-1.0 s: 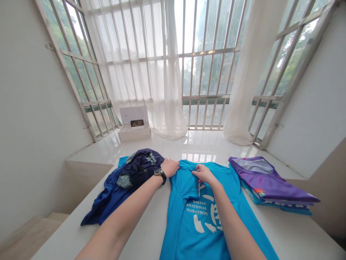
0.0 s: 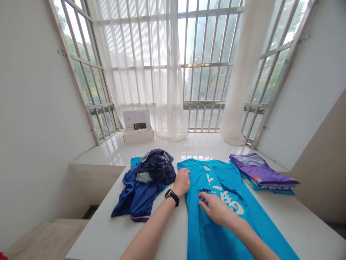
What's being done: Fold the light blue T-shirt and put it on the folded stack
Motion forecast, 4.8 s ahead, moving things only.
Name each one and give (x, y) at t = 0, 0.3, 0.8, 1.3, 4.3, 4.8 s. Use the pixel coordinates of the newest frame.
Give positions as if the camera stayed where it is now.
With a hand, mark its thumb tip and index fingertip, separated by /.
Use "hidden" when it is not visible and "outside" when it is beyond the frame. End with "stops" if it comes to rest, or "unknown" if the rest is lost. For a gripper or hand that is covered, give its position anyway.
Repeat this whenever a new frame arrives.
light blue marathon T-shirt: (227, 209) (228, 212) (226, 211) (226, 209) (222, 213) (221, 213)
left hand: (187, 175)/(191, 173) (185, 182)/(191, 178) (185, 183)/(191, 177) (187, 182)/(192, 177) (197, 167)/(195, 163) (198, 167)/(196, 165)

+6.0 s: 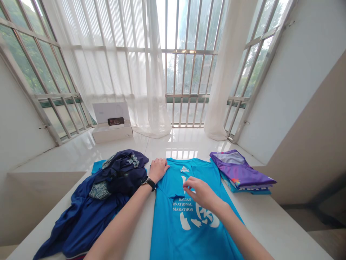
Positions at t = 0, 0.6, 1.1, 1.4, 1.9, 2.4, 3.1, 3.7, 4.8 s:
light blue marathon T-shirt: (196, 211) (190, 215) (192, 213) (192, 213) (192, 216) (191, 209) (193, 214) (199, 237) outside
left hand: (169, 164)/(167, 165) (179, 177)/(175, 168) (193, 165)/(190, 165) (188, 164)/(188, 162) (184, 180)/(178, 169) (172, 168)/(171, 167) (176, 170)/(174, 164) (176, 182)/(173, 170) outside
right hand: (186, 187)/(183, 188) (189, 176)/(190, 168) (206, 173)/(202, 166) (202, 175)/(201, 167) (196, 180)/(198, 170) (191, 180)/(193, 169) (190, 181)/(192, 170) (226, 195)/(220, 183) outside

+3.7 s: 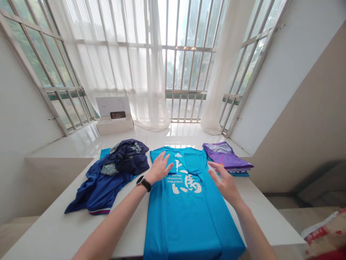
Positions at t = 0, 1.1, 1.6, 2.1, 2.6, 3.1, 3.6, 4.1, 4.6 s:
light blue marathon T-shirt: (188, 201) (190, 218) (191, 221) (193, 225) (190, 203) (189, 201) (189, 199) (188, 202) (188, 198)
left hand: (172, 164)/(170, 155) outside/(160, 257) unknown
right hand: (210, 171)/(208, 165) outside unknown

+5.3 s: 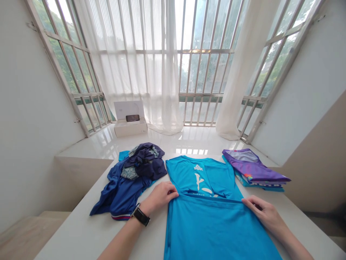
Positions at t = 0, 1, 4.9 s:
left hand: (180, 194)/(177, 197) (179, 193)/(177, 196) (186, 252)/(193, 230)

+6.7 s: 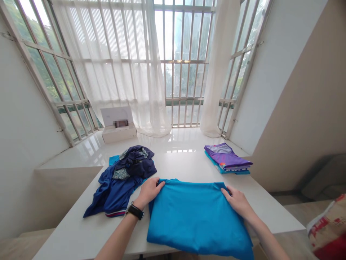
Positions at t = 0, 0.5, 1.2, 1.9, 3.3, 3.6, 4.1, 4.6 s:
light blue marathon T-shirt: (196, 215) (197, 212) (196, 212) (196, 211) (187, 201) (186, 197) (193, 183) (191, 182)
left hand: (164, 181)/(159, 187) (163, 180)/(161, 179) (179, 201)/(180, 187) unknown
right hand: (221, 187)/(224, 194) (223, 185)/(223, 186) (232, 213)/(232, 212) (229, 208)/(230, 214) (196, 176)/(192, 167) (187, 186)/(194, 174) (189, 173)/(188, 163) (186, 181)/(188, 186)

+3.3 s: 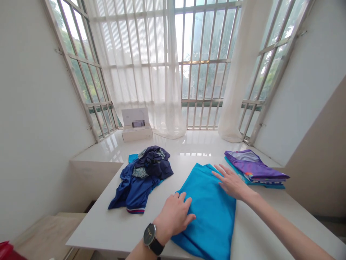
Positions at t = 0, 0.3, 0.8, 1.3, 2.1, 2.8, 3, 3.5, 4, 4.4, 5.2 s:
light blue marathon T-shirt: (207, 209) (206, 206) (213, 191) (211, 190) (209, 189) (210, 188) stops
left hand: (197, 217)/(194, 200) (199, 218)/(200, 197) (207, 220)/(205, 191) (192, 220)/(194, 210) (194, 188)/(195, 189) unknown
right hand: (216, 183)/(212, 174) (205, 193)/(213, 181) (208, 180)/(206, 168) (205, 188)/(207, 194) (214, 210)/(211, 195) (206, 191)/(213, 200) (206, 193)/(210, 200) (211, 199)/(209, 196) (209, 203)/(205, 200) (205, 208)/(200, 208) (206, 216)/(202, 214)

